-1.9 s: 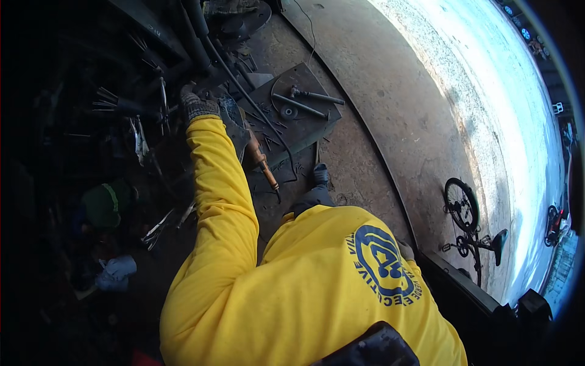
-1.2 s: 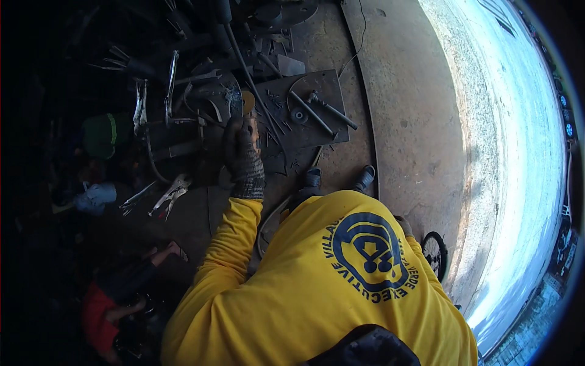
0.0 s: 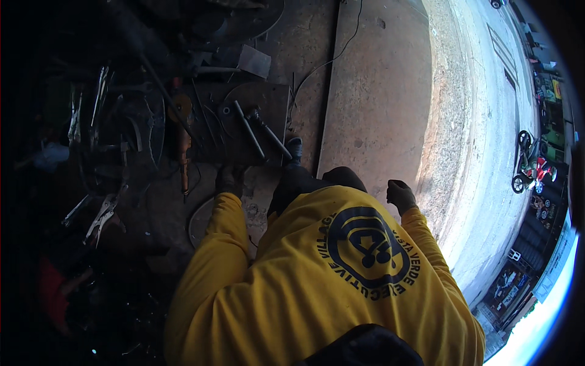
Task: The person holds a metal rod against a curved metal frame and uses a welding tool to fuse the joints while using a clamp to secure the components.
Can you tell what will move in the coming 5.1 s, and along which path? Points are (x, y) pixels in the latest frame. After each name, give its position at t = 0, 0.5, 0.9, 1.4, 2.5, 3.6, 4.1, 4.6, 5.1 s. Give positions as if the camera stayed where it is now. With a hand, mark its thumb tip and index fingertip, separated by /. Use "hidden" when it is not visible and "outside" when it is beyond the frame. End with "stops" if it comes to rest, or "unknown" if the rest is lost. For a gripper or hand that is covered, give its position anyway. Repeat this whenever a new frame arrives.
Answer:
left hand: (232, 162)/(231, 156) (246, 167)/(247, 170) (274, 161)/(275, 165) (315, 106)/(314, 104) (249, 4)/(241, 8) (244, 1)/(237, 3) (258, 9)/(254, 9) (265, 20)/(263, 20) (256, 28)/(254, 29)
right hand: (389, 182)/(386, 183) (388, 157)/(385, 160) (400, 127)/(398, 130) (417, 113)/(414, 116) (406, 81)/(404, 86) (397, 79)/(396, 87) (375, 86)/(373, 94) (350, 96)/(351, 102) (348, 104)/(348, 107)

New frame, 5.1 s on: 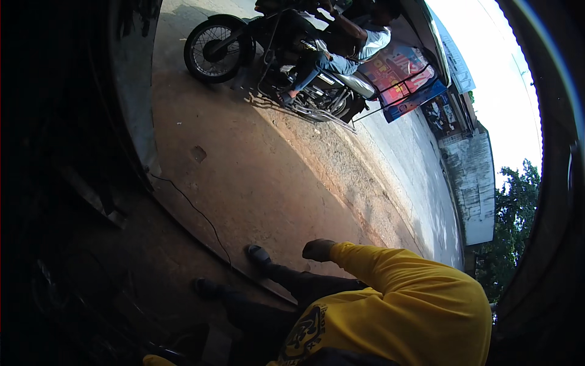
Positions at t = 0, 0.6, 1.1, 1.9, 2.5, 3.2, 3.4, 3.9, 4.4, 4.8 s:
thin metal rod: hidden hidden hidden hidden hidden outside outside (395, 325) (413, 365) outside
thin metal rod: hidden hidden hidden hidden hidden outside outside (393, 330) outside outside
left hand: (146, 317)/(145, 316) (164, 342)/(164, 341) (193, 345)/(193, 343) outside outside outside outside/(311, 360) (403, 332)/(398, 325) (410, 352)/(402, 346) (413, 362)/(407, 361)
right hand: (305, 256)/(304, 253) (320, 264)/(318, 261) (339, 270)/(332, 268) (336, 354)/(338, 353) (349, 317)/(348, 314) (352, 268)/(352, 269) (347, 268)/(344, 269) (403, 343)/(381, 354) outside outside

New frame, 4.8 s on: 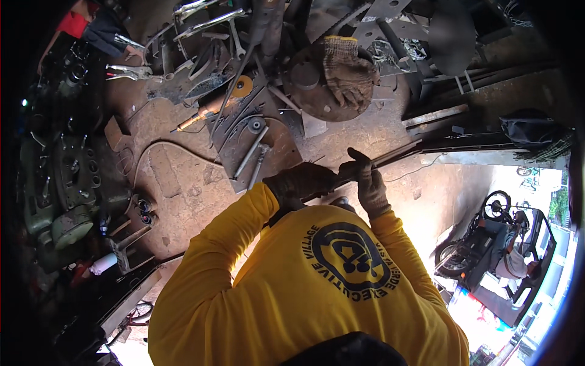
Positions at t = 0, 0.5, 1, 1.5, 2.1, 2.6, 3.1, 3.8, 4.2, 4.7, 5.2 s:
thin metal rod: (377, 165) (391, 179) (386, 183) (326, 210) (263, 206) (233, 218) (214, 217) (192, 206) (173, 178) (167, 109) (137, 56)
thin metal rod: (373, 162) (270, 150) (242, 175) (204, 169) (148, 165) (113, 99) (130, 29) (179, 29) (195, 43) (155, 17) hidden
left hand: (332, 190)/(333, 186) (257, 185)/(258, 188) (236, 205)/(236, 205) (184, 193)/(186, 196) (139, 193)/(143, 194) (105, 124)/(110, 120) (110, 52)/(118, 45) (159, 24)/(167, 18) (175, 38)/(186, 30) (143, 22)/(156, 10) (134, 42)/(144, 32)
right hand: (369, 164)/(351, 152) (385, 172)/(374, 166) (378, 175)/(372, 175) (321, 211)/(318, 211) (260, 211)/(259, 210) (230, 225)/(229, 230) (207, 225)/(208, 226) (187, 205)/(190, 204) (162, 180)/(169, 180) (144, 129)/(158, 126) (123, 93)/(134, 83)

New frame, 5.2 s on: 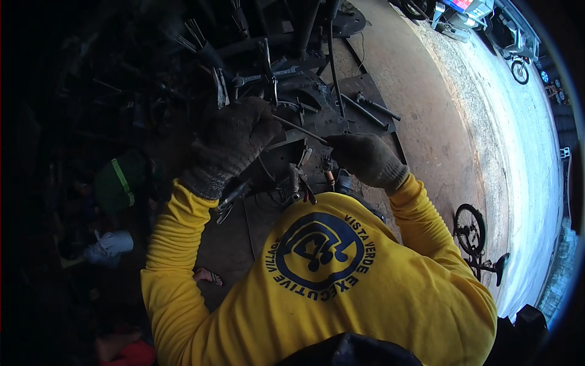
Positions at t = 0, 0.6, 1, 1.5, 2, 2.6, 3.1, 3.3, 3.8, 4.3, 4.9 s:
thin metal rod: (300, 129) (293, 152) (306, 126) (306, 96) (302, 92) (297, 88) (294, 87) (294, 87) (291, 88) (294, 86) (298, 86)
left hand: (277, 132)/(273, 111) (270, 146)/(273, 130) (254, 110)/(253, 88) (242, 101)/(240, 98) (245, 105)/(236, 101) (249, 105)/(237, 99) (248, 103)/(240, 96) (248, 102)/(240, 94) (252, 96)/(245, 92) (249, 95)/(243, 88) (248, 95)/(241, 89)
right hand: (337, 158)/(327, 144) (328, 176)/(317, 161) (355, 154)/(345, 141) (355, 113)/(345, 108) (346, 102)/(337, 101) (343, 94)/(334, 94) (338, 91)/(328, 92) (338, 91)/(327, 91) (343, 91)/(330, 91) (340, 90)/(330, 92) (343, 84)/(331, 98)

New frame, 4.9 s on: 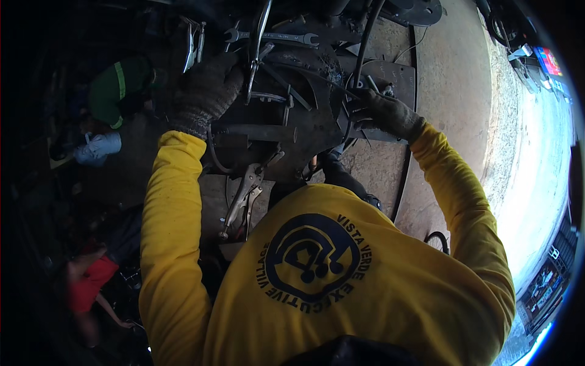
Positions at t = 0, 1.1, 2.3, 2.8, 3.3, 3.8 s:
thin metal rod: (309, 72) (313, 86) (312, 85) (316, 80) (323, 71) (317, 62)
left hand: (239, 72)/(236, 59) (239, 72)/(234, 62) (237, 71)/(235, 63) (244, 63)/(240, 54) (206, 76)/(208, 50) (232, 146)/(234, 116)
right hand: (368, 89)/(348, 94) (345, 126)/(310, 122) (307, 139)/(306, 131) (331, 132)/(332, 129) (345, 135)/(348, 127) (361, 121)/(361, 116)

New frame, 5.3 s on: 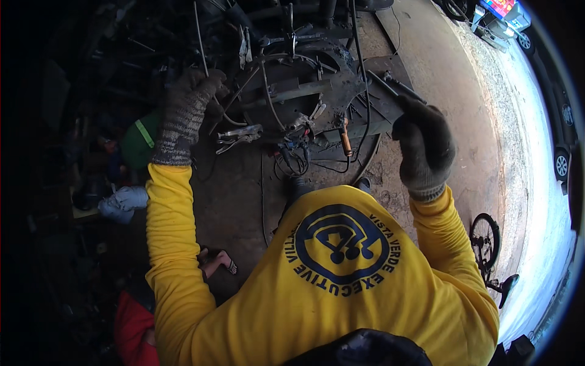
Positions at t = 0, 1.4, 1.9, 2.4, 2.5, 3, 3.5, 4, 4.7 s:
thin metal rod: (201, 46) (281, 118) (282, 121) (280, 120) (281, 120) (281, 121) (281, 121) (281, 124) (276, 121)
left hand: (218, 80)/(220, 81) (270, 104)/(285, 101) (265, 104)/(284, 103) (266, 105)/(284, 104) stops
right hand: (393, 128)/(393, 106) (286, 138)/(290, 129) (294, 152)/(301, 142) (286, 142)/(289, 135) (287, 142)/(289, 135) (285, 142)/(288, 136) (283, 141)/(288, 136) (299, 162)/(312, 153) (292, 156)/(302, 147)

